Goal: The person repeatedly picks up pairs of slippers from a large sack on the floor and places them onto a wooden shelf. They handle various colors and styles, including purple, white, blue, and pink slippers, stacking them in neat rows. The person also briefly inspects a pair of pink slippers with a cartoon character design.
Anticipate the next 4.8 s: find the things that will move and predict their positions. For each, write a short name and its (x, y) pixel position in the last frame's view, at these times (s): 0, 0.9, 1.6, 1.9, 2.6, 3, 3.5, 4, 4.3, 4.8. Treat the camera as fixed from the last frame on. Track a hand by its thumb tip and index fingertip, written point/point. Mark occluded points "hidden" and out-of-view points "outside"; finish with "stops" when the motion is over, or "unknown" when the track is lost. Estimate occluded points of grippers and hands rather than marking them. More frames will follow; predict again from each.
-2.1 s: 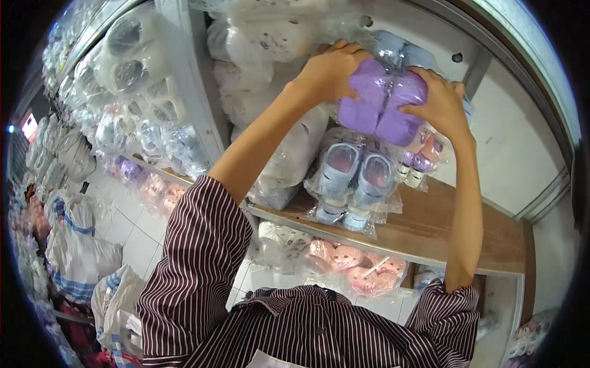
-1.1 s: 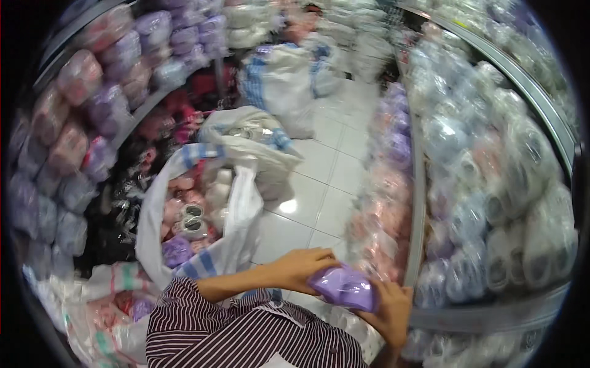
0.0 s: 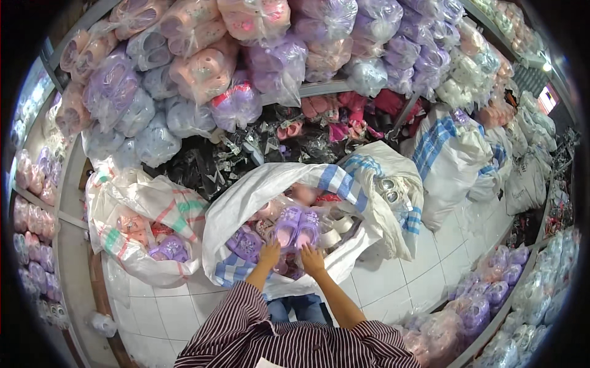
light blue slippers in plastic bag: hidden hidden hidden hidden hidden hidden hidden outside (279, 352) (374, 288)
left hand: (275, 256)/(279, 243) (248, 295)/(249, 292) outside unknown
right hand: (304, 260)/(299, 247) (264, 351)/(267, 352) outside unknown

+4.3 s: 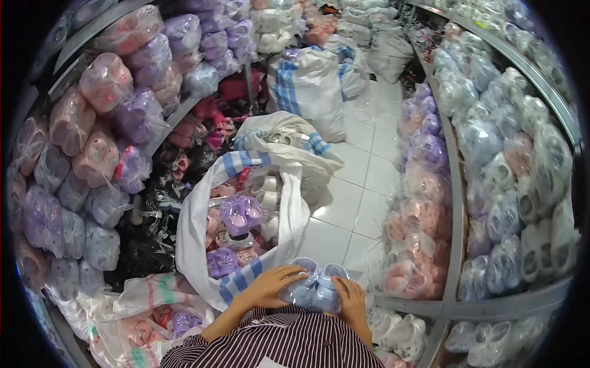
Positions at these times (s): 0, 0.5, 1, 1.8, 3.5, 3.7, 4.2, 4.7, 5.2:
light blue slippers in plastic bag: (315, 285) (317, 183) (298, 134) (279, 141) stops
left hand: (289, 302)/(307, 275) (299, 203)/(309, 174) (284, 151)/(288, 135) (288, 166)/(286, 159) outside outside outside outside unknown
right hand: (324, 313)/(334, 280) (329, 210)/(333, 177) (306, 153)/(301, 135) (313, 203)/(316, 195) outside outside outside outside unknown

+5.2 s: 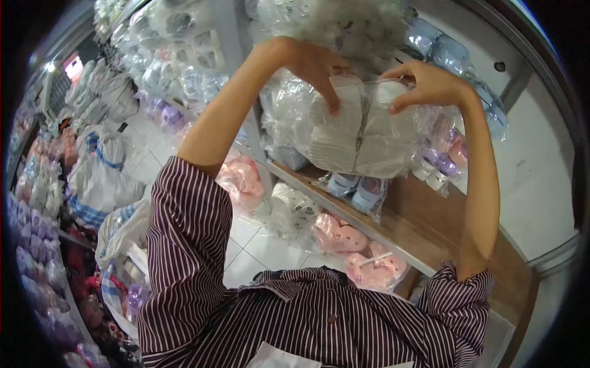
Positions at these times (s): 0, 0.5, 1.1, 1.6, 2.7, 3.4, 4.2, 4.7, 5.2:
white slippers in plastic bag: (360, 127) (213, 125) (89, 181) (92, 220) (97, 253) hidden hidden hidden hidden
light blue slippers in plastic bag: (355, 190) (355, 190) (355, 190) (355, 190) (355, 190) (355, 190) (355, 190) (355, 190) (365, 156)
cream woven sack with blue stripes: (122, 235) (122, 235) (122, 235) (122, 235) (120, 247) (129, 238) stops
left hand: (328, 115)/(345, 72) (172, 135)/(180, 87) (90, 208)/(78, 176) (103, 236)/(87, 220) (100, 264)/(94, 272) (172, 275)/(171, 271) (223, 279)/(227, 275) (332, 211)/(345, 196) (342, 171)/(361, 156)
right hand: (394, 113)/(383, 85) (233, 102)/(220, 77) (100, 181)/(88, 158) (105, 214)/(88, 207) (109, 254)/(102, 255) (189, 251)/(190, 246) (268, 272)/(271, 269) (358, 217)/(375, 197) (372, 185)/(387, 160)

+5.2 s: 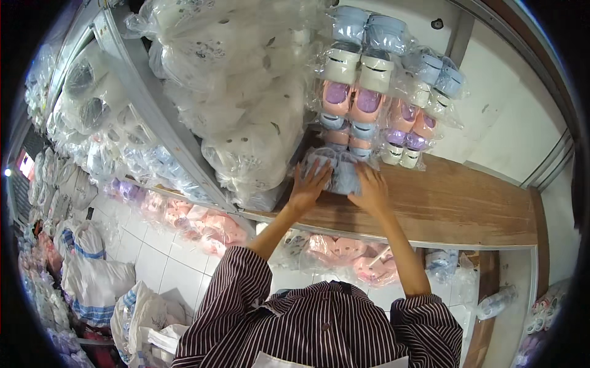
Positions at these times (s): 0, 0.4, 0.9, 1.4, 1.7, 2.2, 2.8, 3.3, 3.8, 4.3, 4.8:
light blue slippers in plastic bag: (336, 172) (335, 157) (339, 175) (330, 216) (261, 273) (178, 330) (134, 327) (117, 323) (122, 340) (118, 332) (118, 332)
cream woven sack with blue stripes: (143, 320) (143, 320) (143, 320) (143, 320) (143, 320) (143, 320) (143, 320) (143, 320) (144, 335) (150, 335) (146, 317)
left hand: (316, 190)/(330, 169) (319, 163)/(331, 137) (317, 163)/(331, 139) (308, 222)/(325, 185) (261, 286)/(253, 251) (195, 344)/(171, 324) (151, 342)/(131, 331) (126, 336)/(120, 339) (130, 367)/outside (146, 351)/(140, 357) (189, 341)/(183, 338)
right hand: (352, 194)/(357, 164) (356, 169)/(356, 136) (364, 161)/(367, 143) (368, 208)/(353, 171) (301, 277)/(275, 244) (207, 327)/(177, 313) (153, 322)/(133, 318) (128, 319)/(115, 318) (131, 336)/(119, 338) (147, 333)/(143, 335) (188, 294)/(188, 292)

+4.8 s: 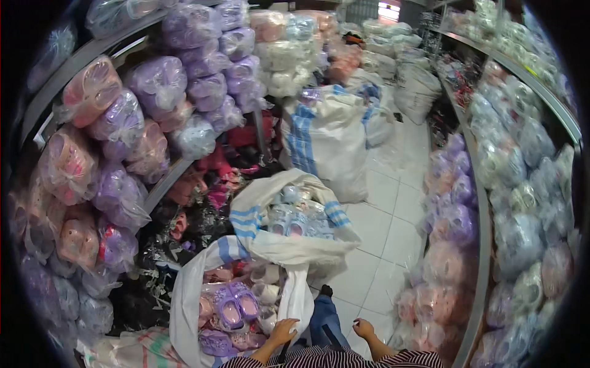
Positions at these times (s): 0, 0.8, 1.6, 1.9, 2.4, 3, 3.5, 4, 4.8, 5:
left hand: (297, 332)/(298, 321) (327, 347)/(327, 340) unknown
right hand: (352, 326)/(353, 322) outside unknown

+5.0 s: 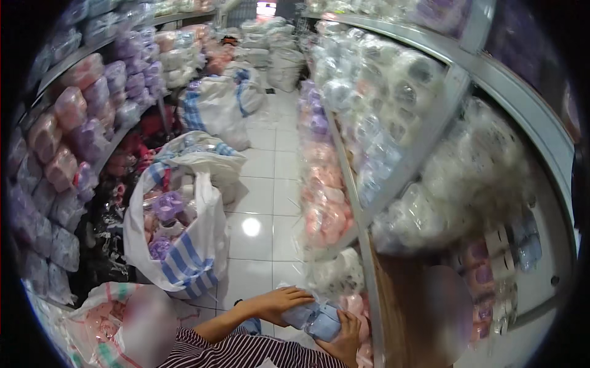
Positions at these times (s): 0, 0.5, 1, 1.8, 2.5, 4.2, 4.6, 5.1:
light blue slippers in plastic bag: (312, 316) (227, 237) (226, 186) (232, 149) (221, 138) hidden hidden hidden
cream woven sack with blue stripes: (203, 161) (203, 161) (203, 161) (203, 161) (195, 162) (204, 137) (204, 137) hidden
left hand: (289, 323)/(313, 299) (215, 259)/(223, 228) (217, 206)/(223, 180) (224, 164)/(232, 148) (221, 172)/(220, 175) (245, 161)/(249, 155) (262, 226)/(273, 229) (273, 252)/(277, 255)
right hand: (316, 337)/(340, 312) (246, 267)/(251, 233) (244, 211)/(247, 182) (242, 165)/(248, 149) (220, 148)/(233, 144) (269, 203)/(275, 205) (240, 309)/(237, 313) (220, 309)/(217, 309)

